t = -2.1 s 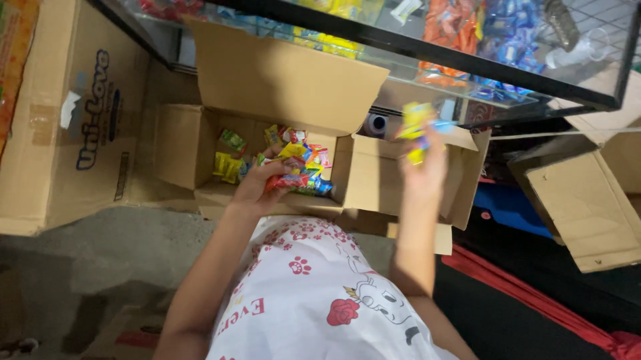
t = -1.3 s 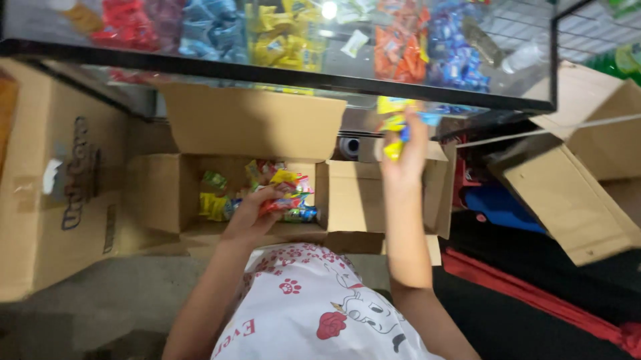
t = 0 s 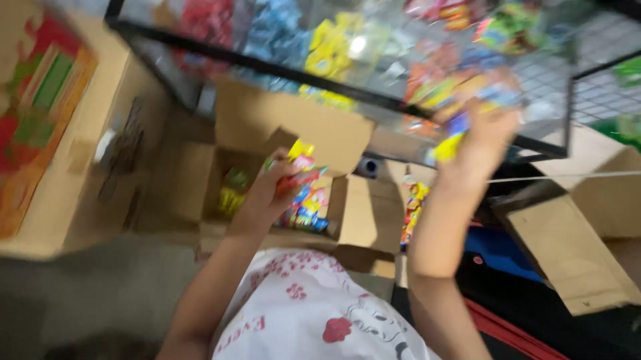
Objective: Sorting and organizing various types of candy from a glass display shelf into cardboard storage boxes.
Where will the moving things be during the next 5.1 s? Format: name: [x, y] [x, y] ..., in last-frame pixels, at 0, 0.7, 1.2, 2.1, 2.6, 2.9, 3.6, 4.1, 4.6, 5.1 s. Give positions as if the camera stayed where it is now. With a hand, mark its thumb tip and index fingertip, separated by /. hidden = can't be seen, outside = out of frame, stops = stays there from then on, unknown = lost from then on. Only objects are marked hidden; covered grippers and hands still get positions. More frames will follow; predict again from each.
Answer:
bunch of red, yellow and green candies: [298, 174] [463, 52] [475, 33] [341, 125] [272, 182] [308, 187] [341, 172] [341, 167] [338, 180] [332, 188]
bunch of yellow, blue and orange candies: [461, 110] outside outside [575, 68] [378, 142] [447, 108] [455, 93] [473, 105] [462, 102] [453, 100]
left hand: [294, 169]/[287, 163] [447, 79]/[455, 59] [469, 26]/[464, 12] [333, 115]/[334, 85] [268, 177]/[269, 153] [301, 178]/[301, 158] [339, 164]/[336, 150] [339, 161]/[336, 148] [333, 171]/[334, 153] [323, 186]/[326, 167]
right hand: [464, 88]/[486, 76] outside outside [553, 76]/[555, 57] [376, 111]/[375, 114] [449, 100]/[456, 89] [451, 85]/[454, 76] [475, 101]/[492, 85] [442, 75]/[451, 73] [445, 103]/[455, 93]

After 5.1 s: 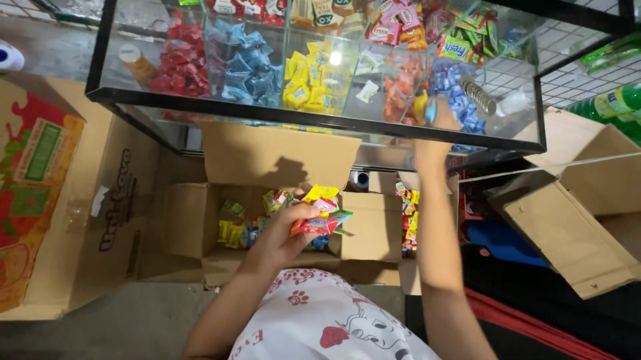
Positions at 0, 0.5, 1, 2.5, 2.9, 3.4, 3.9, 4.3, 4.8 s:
bunch of red, yellow and green candies: [322, 214] [294, 206] [262, 197] [271, 201] [264, 203] [246, 203] [245, 196] [264, 200] [305, 196]
bunch of yellow, blue and orange candies: [427, 110] [329, 112] [291, 148] [323, 136] [296, 143] [283, 141] [270, 139] [322, 163] [484, 129]
yellow wrapped candy: hidden hidden hidden [328, 139] [298, 154] [280, 124] [261, 94] stops
left hand: [313, 214]/[313, 194] [286, 206]/[281, 185] [254, 196]/[247, 182] [263, 199]/[254, 184] [256, 201]/[252, 187] [238, 203]/[232, 188] [237, 198]/[234, 185] [257, 198]/[253, 184] [296, 194]/[296, 188]
right hand: [420, 114]/[428, 103] [327, 115]/[322, 110] [281, 125]/[267, 132] [322, 107]/[335, 66] [314, 134]/[298, 109] [254, 114]/[247, 99] [269, 140]/[257, 133] [330, 167]/[316, 155] [484, 138]/[482, 134]

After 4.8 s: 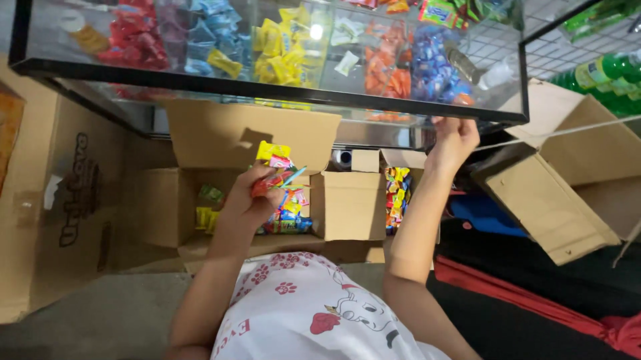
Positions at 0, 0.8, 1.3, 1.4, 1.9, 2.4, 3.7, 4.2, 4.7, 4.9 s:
bunch of red, yellow and green candies: [275, 172] [301, 175] [316, 168] [314, 168] [299, 172] [260, 168] hidden [233, 48] [231, 90] [230, 106]
few red and teal candies: hidden hidden hidden hidden hidden [292, 166] [304, 66] [317, 91] [330, 113] [323, 123]
left hand: [266, 170]/[266, 164] [295, 169]/[297, 164] [311, 164]/[313, 152] [308, 166]/[307, 154] [302, 173]/[301, 163] [265, 169]/[258, 151] [230, 52]/[231, 52] [238, 52]/[233, 46] [278, 71]/[265, 53] [282, 76]/[264, 47]
right hand: [460, 109]/[458, 106] [456, 89]/[467, 83] [367, 135]/[376, 105] [330, 180]/[326, 131] [328, 142]/[319, 138] [296, 147]/[279, 152] [289, 64]/[287, 34] [299, 71]/[290, 56] [318, 103]/[319, 86] [317, 119]/[317, 106]

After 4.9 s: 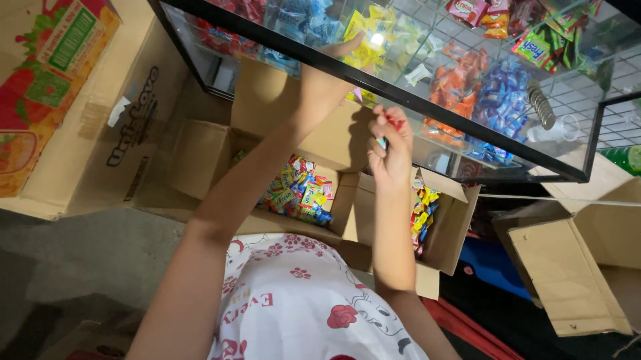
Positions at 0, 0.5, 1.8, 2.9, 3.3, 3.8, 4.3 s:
bunch of red, yellow and green candies: [308, 85] [294, 124] [225, 133] [339, 173] [354, 176] [328, 171] [331, 190]
few red and teal candies: [391, 127] [358, 138] [256, 53] hidden hidden hidden hidden
few green and yellow candy packets: hidden hidden hidden hidden hidden [392, 185] [379, 176]
left hand: [370, 70]/[363, 38] [294, 105]/[295, 92] [218, 112]/[221, 100] [349, 182]/[359, 164] [350, 193]/[377, 169] [353, 182]/[361, 171] [338, 173]/[344, 173]
right hand: [385, 121]/[391, 109] [360, 137]/[351, 113] [250, 34]/[252, 11] [365, 158]/[340, 153] [365, 168]/[352, 155] [394, 185]/[392, 156] [396, 172]/[381, 153]

